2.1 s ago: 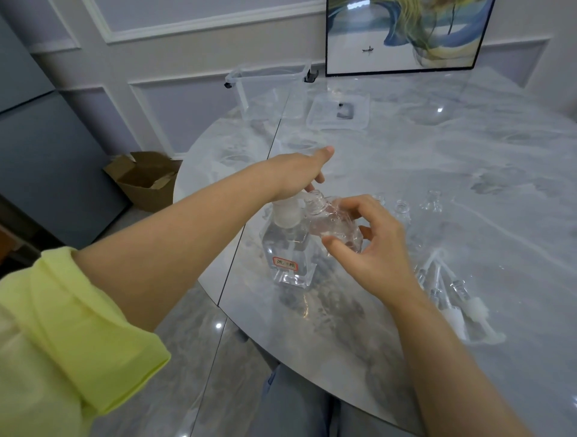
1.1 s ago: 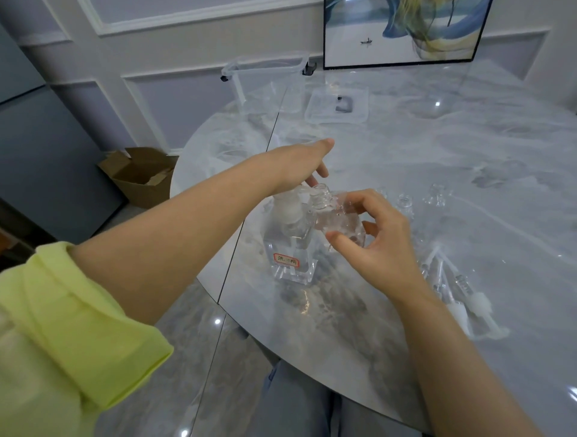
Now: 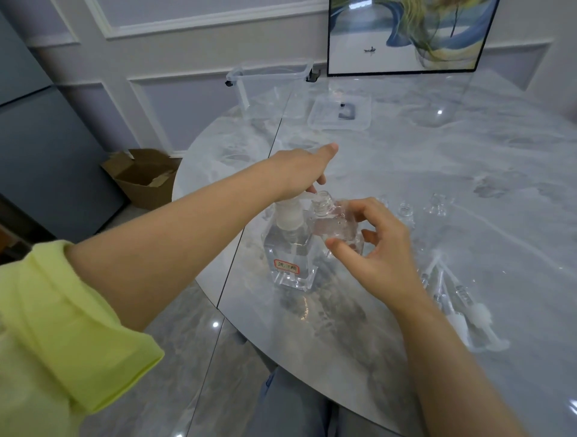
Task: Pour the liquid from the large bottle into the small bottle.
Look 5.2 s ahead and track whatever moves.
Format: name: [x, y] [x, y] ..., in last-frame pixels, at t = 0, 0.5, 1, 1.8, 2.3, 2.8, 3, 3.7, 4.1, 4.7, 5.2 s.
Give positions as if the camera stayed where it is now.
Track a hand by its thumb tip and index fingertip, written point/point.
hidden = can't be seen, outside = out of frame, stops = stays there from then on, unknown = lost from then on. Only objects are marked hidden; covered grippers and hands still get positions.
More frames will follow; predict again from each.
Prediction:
left hand: [335, 138]/[327, 182] [337, 142]/[325, 184] [337, 131]/[326, 174] [331, 143]/[324, 183] [331, 136]/[325, 176] [331, 147]/[325, 188] [333, 148]/[324, 190] [338, 136]/[326, 171] [316, 93]/[325, 136] [316, 122]/[330, 162] [320, 131]/[325, 162]

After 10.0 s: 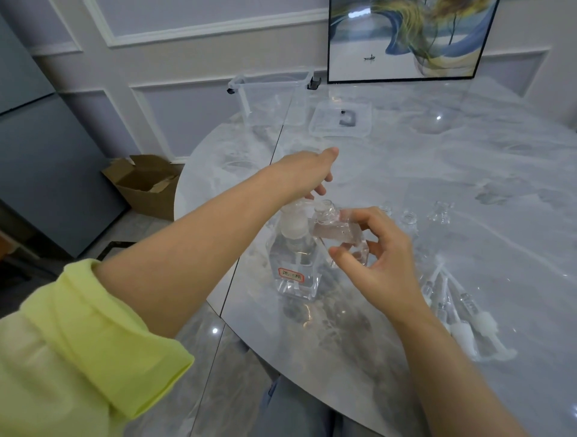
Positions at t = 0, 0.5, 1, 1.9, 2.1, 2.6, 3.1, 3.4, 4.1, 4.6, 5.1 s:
left hand: [333, 145]/[331, 178] [336, 141]/[328, 164] [334, 138]/[325, 163] [334, 142]/[326, 168] [336, 141]/[323, 166] [336, 143]/[325, 165] [339, 145]/[322, 166] [337, 136]/[323, 163] [343, 151]/[326, 175] [339, 145]/[328, 171] [336, 144]/[329, 178]

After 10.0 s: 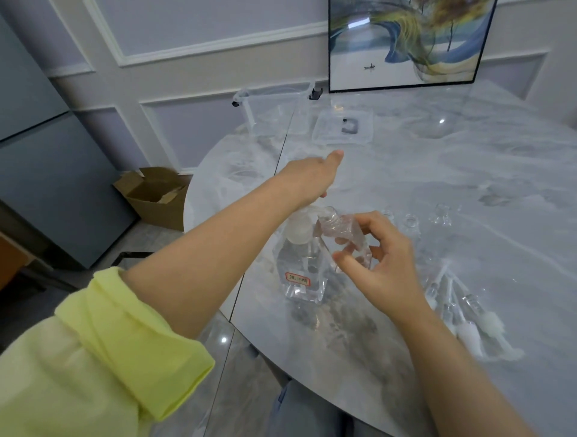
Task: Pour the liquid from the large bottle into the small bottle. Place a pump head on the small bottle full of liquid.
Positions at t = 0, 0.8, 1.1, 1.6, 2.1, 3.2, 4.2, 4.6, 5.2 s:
small clear square bottle: [343, 241] [344, 240] [345, 240] [345, 240] [345, 240] [345, 240] [346, 239] [379, 241] [394, 287]
left hand: [336, 150]/[329, 182] [335, 148]/[330, 178] [340, 147]/[333, 178] [336, 145]/[329, 177] [336, 144]/[331, 178] [336, 150]/[335, 191] [332, 142]/[333, 179] [323, 131]/[333, 130] [393, 185]/[418, 155]
right hand: [338, 251]/[338, 225] [340, 250]/[339, 227] [340, 250]/[339, 227] [341, 250]/[340, 226] [342, 250]/[340, 227] [340, 250]/[340, 227] [343, 248]/[341, 225] [370, 251]/[380, 229] [383, 295]/[403, 274]

